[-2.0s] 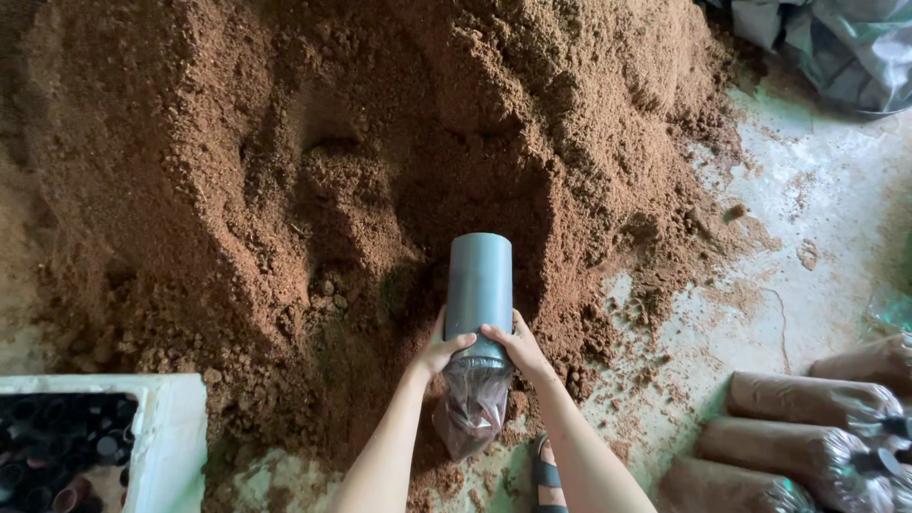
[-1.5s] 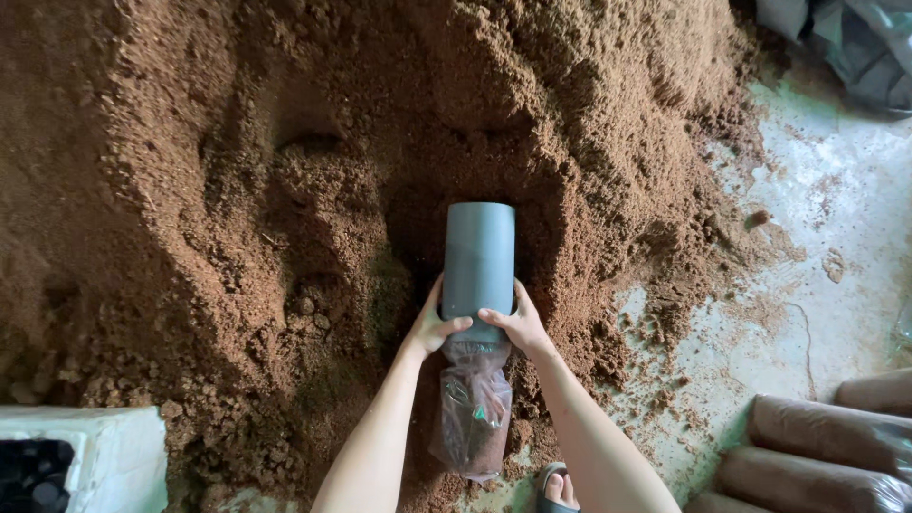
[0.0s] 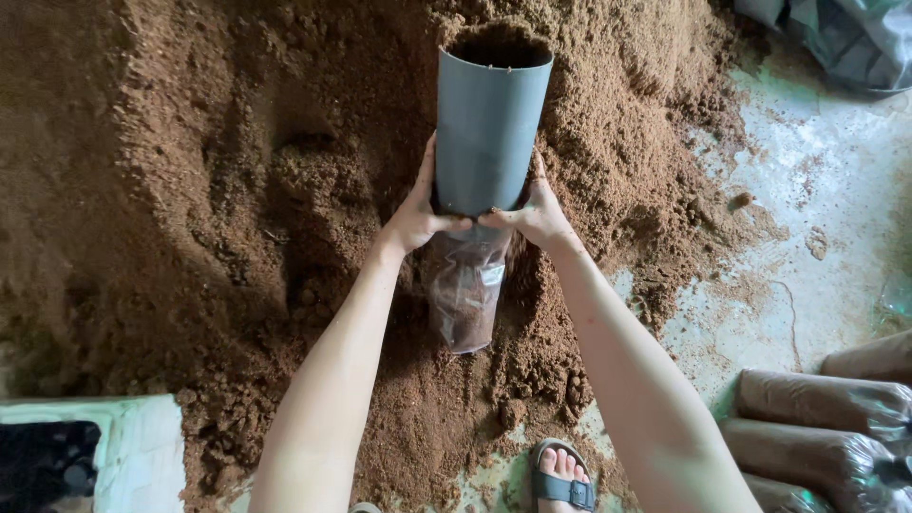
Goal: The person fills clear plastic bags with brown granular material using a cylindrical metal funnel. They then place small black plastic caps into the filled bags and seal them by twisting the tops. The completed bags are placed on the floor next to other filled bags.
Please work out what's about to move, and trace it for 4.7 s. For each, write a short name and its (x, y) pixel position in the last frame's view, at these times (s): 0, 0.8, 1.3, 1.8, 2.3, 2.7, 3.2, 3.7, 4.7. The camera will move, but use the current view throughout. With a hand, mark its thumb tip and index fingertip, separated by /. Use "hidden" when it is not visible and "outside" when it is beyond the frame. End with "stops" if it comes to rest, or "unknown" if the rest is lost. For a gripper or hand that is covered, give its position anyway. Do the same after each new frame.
gray cylindrical funnel tube: (489, 128) (481, 140) (469, 157) (447, 176) (477, 166) (461, 278) (465, 307) (457, 263) (459, 226)
clear plastic bag of brown granular material: (466, 295) (457, 287) (455, 299) (455, 307) (438, 337) (469, 447) (469, 446) (464, 411) (464, 374)
left hand: (483, 229)/(441, 129) (472, 258)/(420, 138) (457, 267)/(408, 161) (457, 271)/(399, 183) (470, 286)/(409, 163) (514, 363)/(437, 286) (482, 370)/(441, 324) (474, 317)/(436, 274) (469, 286)/(433, 232)
right hand: (492, 231)/(522, 162) (466, 256)/(496, 160) (455, 274)/(493, 171) (455, 292)/(493, 173) (456, 288)/(494, 176) (472, 373)/(489, 303) (462, 375)/(480, 332) (450, 329)/(474, 285) (453, 297)/(478, 244)

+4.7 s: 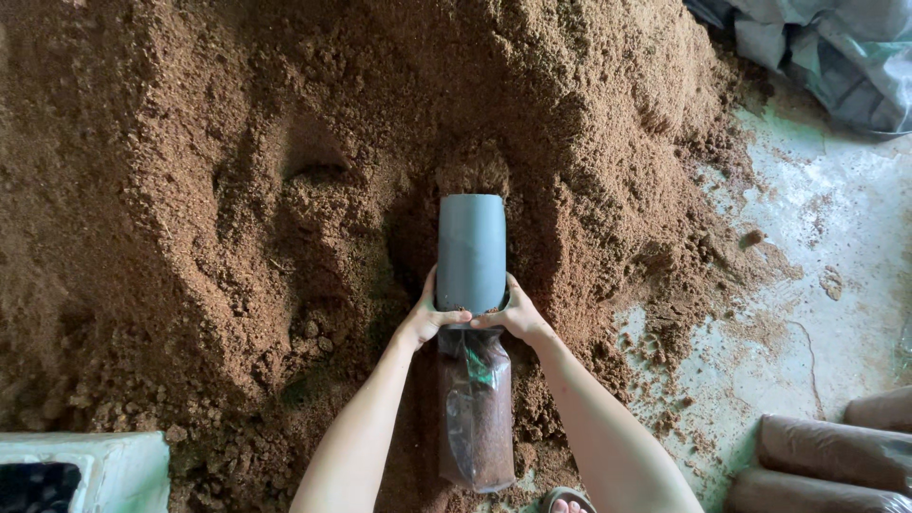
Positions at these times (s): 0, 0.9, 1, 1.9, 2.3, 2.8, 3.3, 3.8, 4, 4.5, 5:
gray cylindrical funnel tube: (472, 254) (477, 237) (477, 246) (476, 261) (476, 262) (478, 268) (489, 268) (477, 273) (470, 271) (468, 264) (473, 315)
clear plastic bag of brown granular material: (475, 409) (470, 410) (471, 422) (465, 407) (463, 413) (468, 418) (463, 418) (465, 421) (466, 422) (467, 424) (469, 499)
left hand: (481, 316)/(444, 259) (482, 346)/(423, 235) (479, 361)/(420, 245) (475, 375)/(410, 263) (478, 382)/(411, 266) (484, 397)/(427, 288) (495, 386)/(429, 289) (492, 388)/(433, 295) (497, 385)/(436, 296) (503, 386)/(429, 295) (507, 432)/(439, 342)
right hand: (465, 327)/(489, 272) (473, 354)/(504, 238) (470, 371)/(503, 248) (471, 385)/(510, 261) (472, 391)/(508, 265) (463, 379)/(521, 243) (455, 351)/(525, 271) (450, 359)/(517, 268) (446, 363)/(525, 257) (439, 343)/(512, 252) (445, 368)/(509, 296)

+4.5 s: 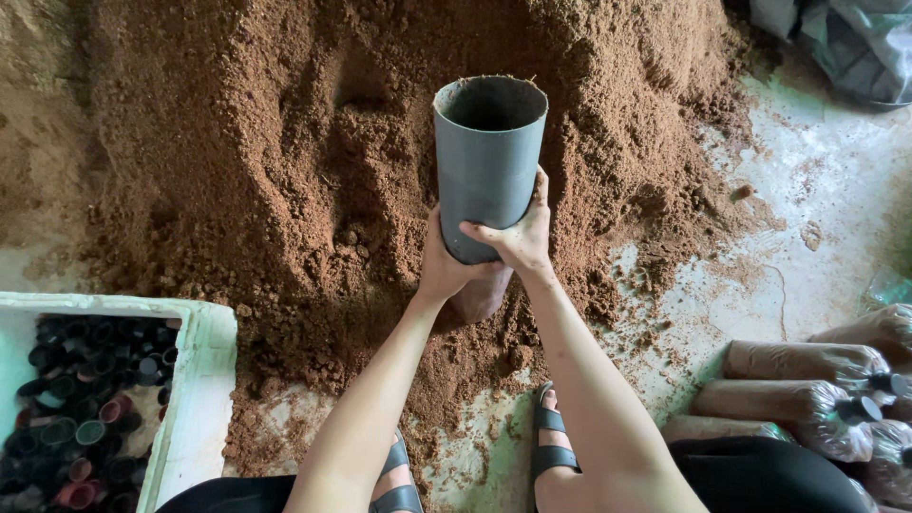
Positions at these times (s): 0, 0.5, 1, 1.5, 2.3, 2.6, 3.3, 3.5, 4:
gray cylindrical funnel tube: (487, 168) (488, 215) (500, 214) (510, 205) (502, 217) (503, 224) (500, 218) (495, 219) (495, 227)
clear plastic bag of brown granular material: (479, 296) (477, 357) (479, 357) (484, 338) (480, 343) (481, 347) (482, 336) (479, 340) (483, 333)
left hand: (509, 269)/(454, 199) (510, 301)/(459, 241) (519, 315)/(465, 235) (514, 311)/(464, 225) (508, 316)/(465, 233) (506, 326)/(450, 237) (517, 316)/(477, 248) (527, 317)/(483, 252) (508, 313)/(472, 251)
right hand: (461, 227)/(523, 159) (464, 253)/(518, 205) (467, 267)/(536, 203) (469, 275)/(546, 198) (466, 281)/(539, 208) (467, 285)/(544, 212) (472, 280)/(537, 204) (467, 282)/(534, 206) (466, 291)/(538, 211)

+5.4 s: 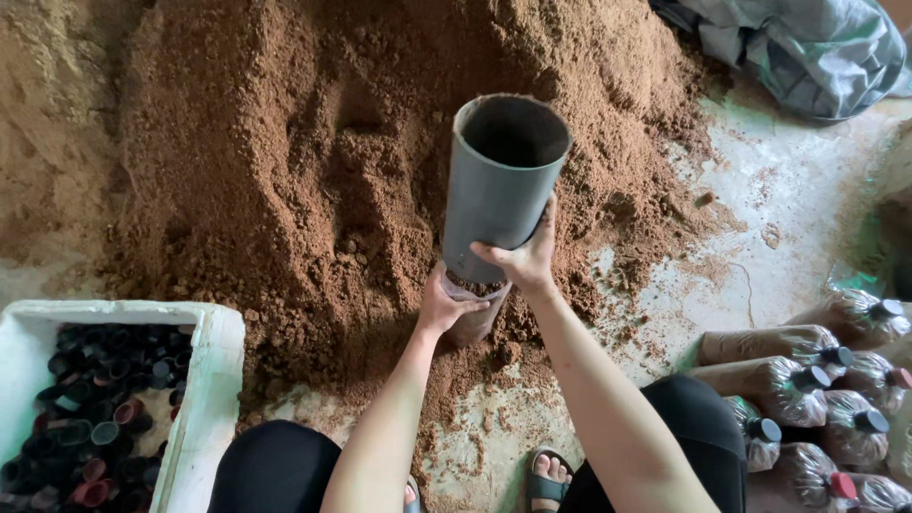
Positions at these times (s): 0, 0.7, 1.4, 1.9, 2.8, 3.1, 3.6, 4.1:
gray cylindrical funnel tube: (500, 187) (528, 109) (483, 187) stops
clear plastic bag of brown granular material: (473, 309) (476, 287) (479, 278) (476, 282) (463, 290) (471, 286) (461, 289) (468, 285)
left hand: (497, 308)/(465, 261) (486, 310)/(457, 261) (488, 307)/(460, 259) (486, 303)/(456, 256) (423, 264)/(419, 275) (433, 264)/(427, 275) (429, 271)/(423, 286) (437, 271)/(424, 283)
right hand: (470, 250)/(532, 179) (487, 174)/(546, 117) (465, 230)/(510, 196) (503, 223)/(505, 224) (507, 266)/(518, 282) (509, 259)/(521, 273) (501, 266)/(514, 284) (510, 265)/(527, 283)

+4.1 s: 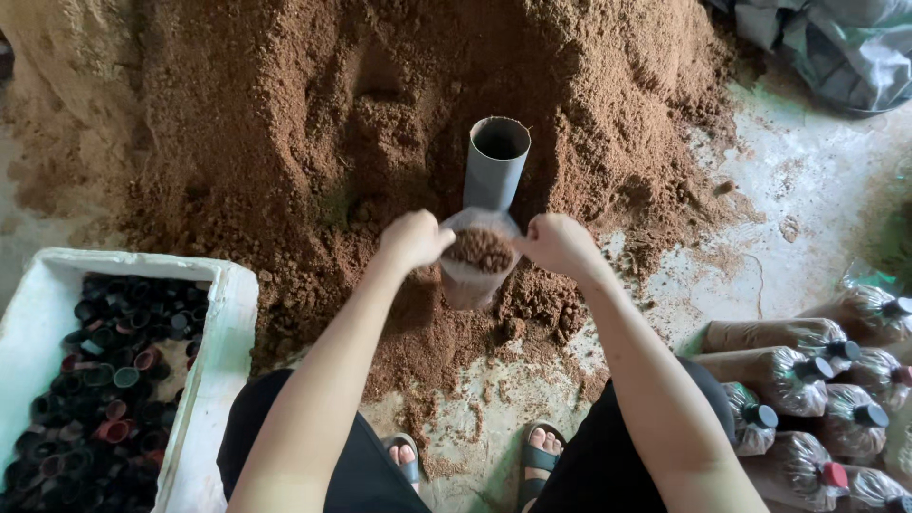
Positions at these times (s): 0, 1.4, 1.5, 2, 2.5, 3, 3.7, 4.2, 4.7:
clear plastic bag of brown granular material: (477, 259) (486, 250) (485, 250) (475, 252) (469, 258) (470, 241) (471, 227) (470, 244) (467, 248)
left hand: (447, 243)/(434, 255) (455, 228)/(451, 242) (450, 225)/(445, 240) (438, 239)/(438, 251) (442, 243)/(435, 255) (424, 220)/(424, 237) (431, 205)/(429, 219) (453, 227)/(430, 236) (433, 225)/(432, 230)
right hand: (519, 242)/(535, 261) (532, 235)/(540, 252) (533, 234)/(543, 256) (516, 239)/(531, 260) (497, 250)/(510, 263) (511, 224)/(516, 238) (517, 214)/(521, 228) (493, 238)/(511, 246) (509, 234)/(512, 249)

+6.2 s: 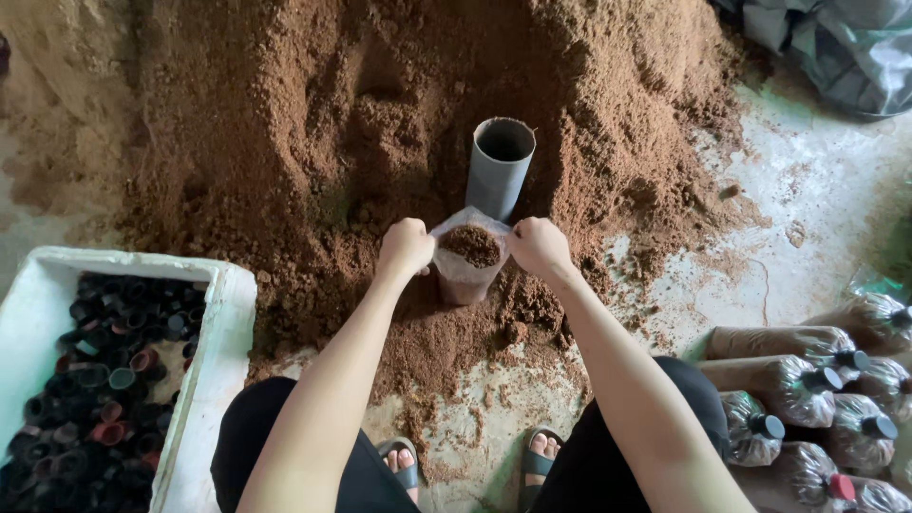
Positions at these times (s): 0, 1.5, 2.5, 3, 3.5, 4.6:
left hand: (428, 243)/(429, 250) (447, 273)/(440, 215) (487, 266)/(474, 228) (482, 255)/(479, 244) (488, 259)/(483, 246) (480, 288)/(475, 241)
right hand: (505, 240)/(516, 256) (506, 253)/(507, 263) (449, 280)/(476, 219) (467, 245)/(464, 224) (479, 236)/(465, 239) (484, 226)/(472, 254)

